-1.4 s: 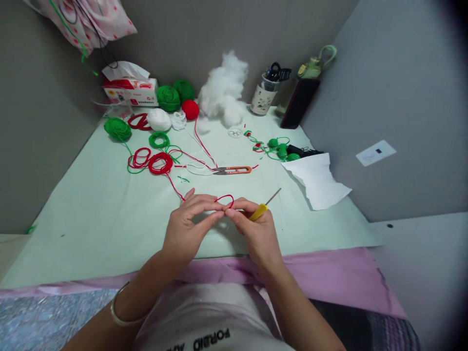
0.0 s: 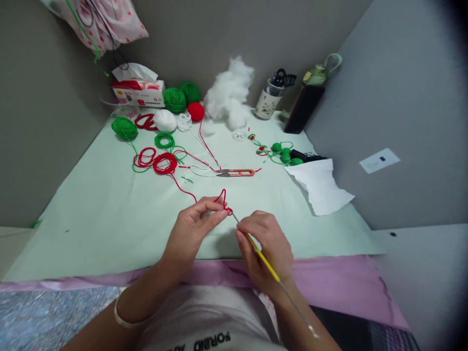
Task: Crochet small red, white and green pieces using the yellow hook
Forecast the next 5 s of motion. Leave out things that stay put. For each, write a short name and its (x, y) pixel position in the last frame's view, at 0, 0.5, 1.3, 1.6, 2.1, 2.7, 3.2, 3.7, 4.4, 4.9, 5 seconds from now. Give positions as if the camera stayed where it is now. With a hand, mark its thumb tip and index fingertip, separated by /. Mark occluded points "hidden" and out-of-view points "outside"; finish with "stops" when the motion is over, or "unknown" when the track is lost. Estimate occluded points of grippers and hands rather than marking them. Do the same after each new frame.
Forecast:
yellow crochet hook: (262, 256) (279, 241) (274, 218) (274, 215) (274, 221) (282, 227) (273, 234) (277, 219) (271, 218) (269, 219) (270, 214)
red yarn crochet piece: (226, 207) (229, 211) (237, 220) (245, 224) (241, 229) (238, 217) stops
left hand: (228, 210)/(225, 216) (229, 217)/(224, 224) (235, 224)/(234, 229) (224, 215)/(223, 208) (197, 185)/(222, 224) (243, 218)/(243, 208) (238, 218)/(241, 198) (239, 215)/(240, 199) (241, 219)/(236, 193) (241, 219)/(236, 195) (240, 218)/(236, 197)
right hand: (240, 232)/(231, 229) (247, 229)/(235, 223) (251, 213)/(244, 216) (256, 209)/(247, 213) (254, 217)/(246, 221) (253, 218)/(247, 218) (247, 222)/(240, 213) (249, 213)/(242, 212) (245, 213)/(235, 212) stops

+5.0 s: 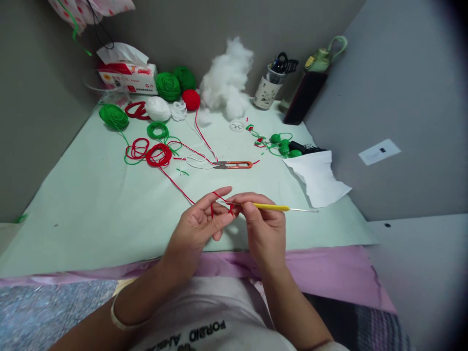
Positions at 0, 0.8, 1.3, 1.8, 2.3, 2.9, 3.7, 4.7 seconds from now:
yellow crochet hook: (268, 207) (272, 211) (285, 215) (281, 213) (272, 220) (267, 217) (280, 209) (242, 254)
red yarn crochet piece: (233, 209) (227, 209) (223, 209) (223, 211) (228, 213) (229, 213) (222, 210) (227, 208)
left hand: (237, 210)/(233, 189) (230, 206)/(229, 190) (228, 207)/(230, 191) (229, 208)/(230, 191) (232, 210)/(222, 180) (234, 212)/(230, 186) (227, 207)/(222, 206) (231, 210)/(222, 181)
right hand: (242, 202)/(233, 201) (245, 204)/(236, 204) (260, 204)/(247, 205) (253, 206)/(241, 210) (239, 213)/(228, 212) (239, 210)/(230, 209) (253, 205)/(243, 207) (222, 224)/(216, 212)

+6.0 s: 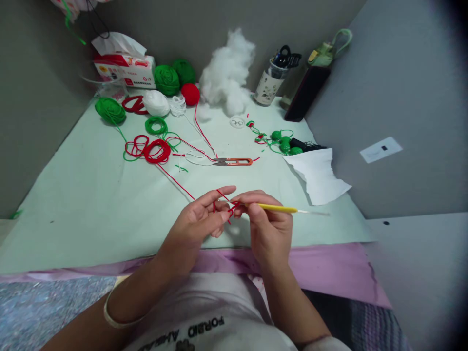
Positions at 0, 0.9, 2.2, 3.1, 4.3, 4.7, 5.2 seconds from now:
yellow crochet hook: (274, 208) (270, 215) (273, 220) (280, 210) (275, 202) (249, 250) (272, 217)
left hand: (234, 209)/(236, 189) (234, 209)/(234, 188) (228, 198)/(234, 191) (230, 204)/(229, 187) (230, 202)/(232, 187) (232, 207)/(233, 188) (234, 206)/(235, 192)
right hand: (247, 202)/(241, 202) (245, 208)/(234, 208) (244, 211)/(232, 206) (255, 205)/(245, 205) (256, 200)/(245, 203) (231, 221)/(220, 214) (241, 209)/(231, 206)

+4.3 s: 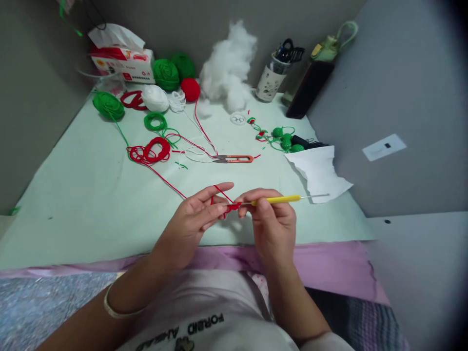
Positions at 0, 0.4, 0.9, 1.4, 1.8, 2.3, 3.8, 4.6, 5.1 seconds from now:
yellow crochet hook: (278, 200) (251, 248) (275, 215) (286, 202) (275, 205) (281, 199) (274, 207) (284, 206) (267, 214)
red yarn crochet piece: (232, 208) (229, 203) (233, 206) (230, 203) (233, 205) (225, 200) (235, 207) (228, 204) (233, 210)
left hand: (231, 199)/(233, 184) (233, 204)/(234, 186) (235, 204)/(237, 189) (228, 200)/(232, 191) (233, 202)/(235, 191) (228, 198)/(229, 184) (240, 208)/(239, 190) (231, 200)/(231, 189) (233, 201)/(233, 186)
right hand: (258, 198)/(247, 200) (232, 218)/(221, 211) (243, 207)/(233, 203) (268, 196)/(256, 200) (248, 201)/(237, 200) (263, 194)/(250, 198) (249, 201)/(239, 202) (264, 199)/(254, 201) (238, 209)/(229, 203)

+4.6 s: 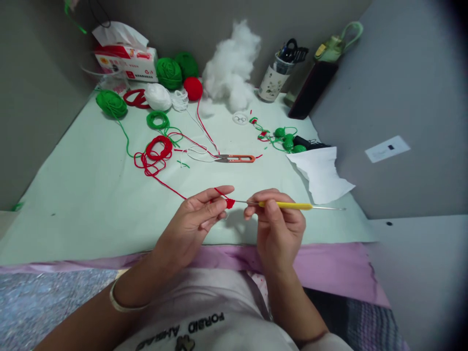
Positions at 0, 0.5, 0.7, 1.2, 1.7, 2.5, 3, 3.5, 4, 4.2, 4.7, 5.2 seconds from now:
yellow crochet hook: (286, 206) (268, 214) (262, 230) (256, 236) (288, 208) (269, 225) (287, 206) (249, 239) (271, 209) (267, 207) (272, 207) (278, 203)
red yarn crochet piece: (230, 203) (234, 209) (230, 209) (231, 202) (237, 208) (234, 207) (231, 204) (232, 202) (238, 207) (235, 205) (243, 205) (250, 201)
left hand: (232, 199)/(233, 188) (234, 200)/(234, 185) (234, 201)/(236, 188) (238, 205)/(233, 182) (235, 202)/(237, 186) (237, 201)/(236, 185) (232, 198)/(232, 189) (238, 203)/(236, 186) (239, 203)/(236, 184) (236, 201)/(234, 182) (240, 210)/(239, 192) (240, 216)/(240, 189)
right hand: (265, 198)/(255, 200) (240, 208)/(231, 202) (237, 213)/(229, 203) (236, 210)/(229, 202) (258, 205)/(246, 203) (239, 211)/(230, 202) (267, 200)/(258, 200) (233, 214)/(225, 202) (248, 199)/(242, 197) (236, 204)/(237, 199) (243, 201)/(251, 202) (250, 198)/(260, 199)

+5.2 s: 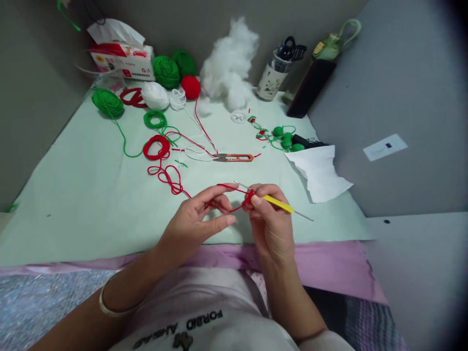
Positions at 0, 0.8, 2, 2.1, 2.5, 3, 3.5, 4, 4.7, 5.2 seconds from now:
yellow crochet hook: (276, 202) (265, 210) (261, 207) (258, 206) (260, 204) (263, 204) (265, 209) (259, 213) (271, 216) (278, 231)
red yarn crochet piece: (249, 200) (235, 202) (230, 207) (227, 207) (233, 205) (235, 201) (233, 198) (230, 197) (229, 199) (223, 203)
left hand: (238, 215)/(238, 188) (233, 199)/(230, 178) (230, 206)/(234, 181) (228, 207)/(235, 183) (233, 205)/(234, 180) (221, 190)/(223, 175) (234, 198)/(224, 175) (232, 194)/(227, 176) (229, 196)/(230, 177) (224, 195)/(223, 176)
right hand: (249, 197)/(258, 198) (234, 200)/(240, 200) (231, 203)/(238, 202) (230, 204)/(237, 204) (234, 202)/(240, 201) (235, 198)/(242, 200) (235, 197)/(240, 198) (233, 199)/(233, 196) (238, 202)/(233, 196) (241, 218)/(227, 212)

